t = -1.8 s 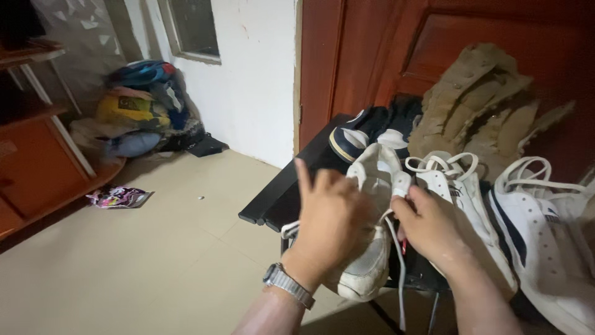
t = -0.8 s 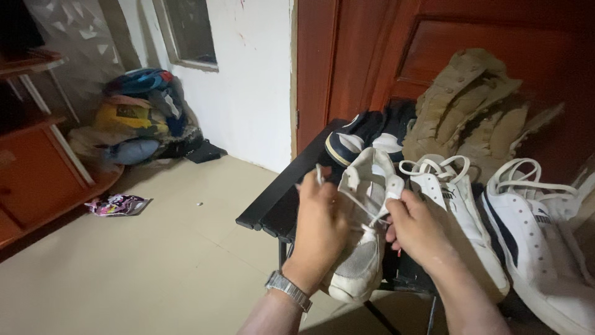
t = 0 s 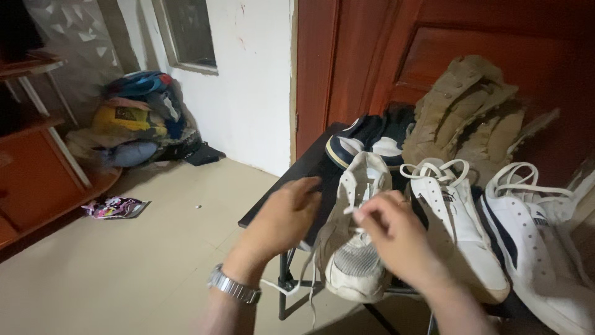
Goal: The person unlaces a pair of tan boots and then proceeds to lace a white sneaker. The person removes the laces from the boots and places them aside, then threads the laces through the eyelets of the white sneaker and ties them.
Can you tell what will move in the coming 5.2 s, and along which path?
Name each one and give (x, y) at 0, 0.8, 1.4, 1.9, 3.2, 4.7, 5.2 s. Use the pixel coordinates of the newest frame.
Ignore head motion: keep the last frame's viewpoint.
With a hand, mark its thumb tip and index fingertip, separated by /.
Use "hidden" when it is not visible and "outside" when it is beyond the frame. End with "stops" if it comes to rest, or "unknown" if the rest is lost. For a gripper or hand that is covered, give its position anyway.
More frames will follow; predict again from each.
white shoelace: (357, 216) (363, 212) (371, 225) (371, 220) (370, 229) (384, 216) (370, 232)
left hand: (319, 201)/(319, 178) (364, 272)/(363, 209) (362, 266)/(355, 217) (367, 267)/(360, 214) (368, 264)/(358, 210) (367, 262)/(354, 215) (365, 262)/(350, 209)
right hand: (359, 219)/(362, 224) (361, 236)/(360, 225) (377, 217)/(371, 225) (379, 205)/(372, 207) (364, 233)/(366, 224) (447, 194)/(453, 189) (360, 237)/(362, 225)

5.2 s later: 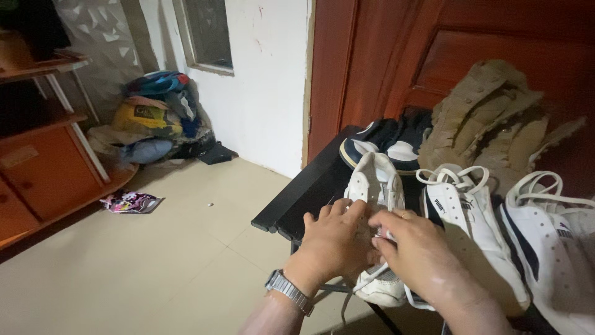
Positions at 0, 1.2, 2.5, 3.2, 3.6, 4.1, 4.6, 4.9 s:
white shoelace: (385, 236) (376, 239) (379, 232) (392, 231) (399, 238) (381, 225) (398, 244) (358, 212)
left hand: (379, 267)/(365, 212) (369, 248)/(374, 219) (342, 231)/(347, 214) (350, 199)/(347, 174) (377, 230)/(374, 223) (335, 200)/(322, 161) (362, 224)/(365, 211) (297, 179)/(294, 174)
right hand: (375, 242)/(377, 230) (425, 206)/(408, 201) (393, 215)/(400, 196) (395, 211)/(388, 212) (389, 216)/(394, 213) (400, 212)/(400, 216) (395, 214)/(401, 216) (391, 217)/(400, 216)

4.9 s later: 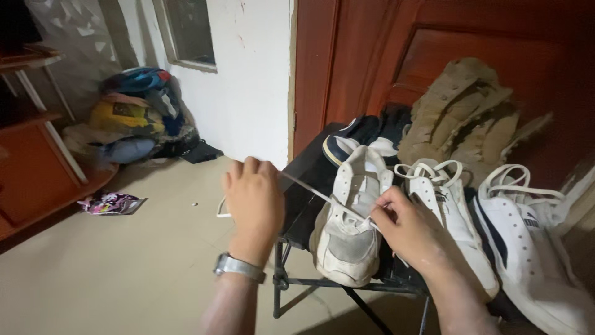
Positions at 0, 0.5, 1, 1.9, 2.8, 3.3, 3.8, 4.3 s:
white mesh sneaker: (353, 218) (368, 216) (367, 217) (375, 223) (358, 223) stops
white shoelace: (340, 207) (379, 227) (376, 226) (378, 211) (361, 204) (361, 190) (362, 205) (360, 197)
left hand: (279, 175)/(276, 171) (362, 222)/(369, 212) (358, 221)/(353, 212) (371, 224)/(372, 216) (357, 200)/(345, 202) (350, 195)/(353, 189) (328, 221)/(331, 218) (349, 200)/(329, 204)
right hand: (374, 211)/(383, 210) (384, 206)/(377, 208) (379, 204)/(382, 211) (383, 211)/(387, 206) (367, 215)/(364, 203) (385, 198)/(376, 203) (394, 194)/(382, 189) (375, 196)/(359, 197)

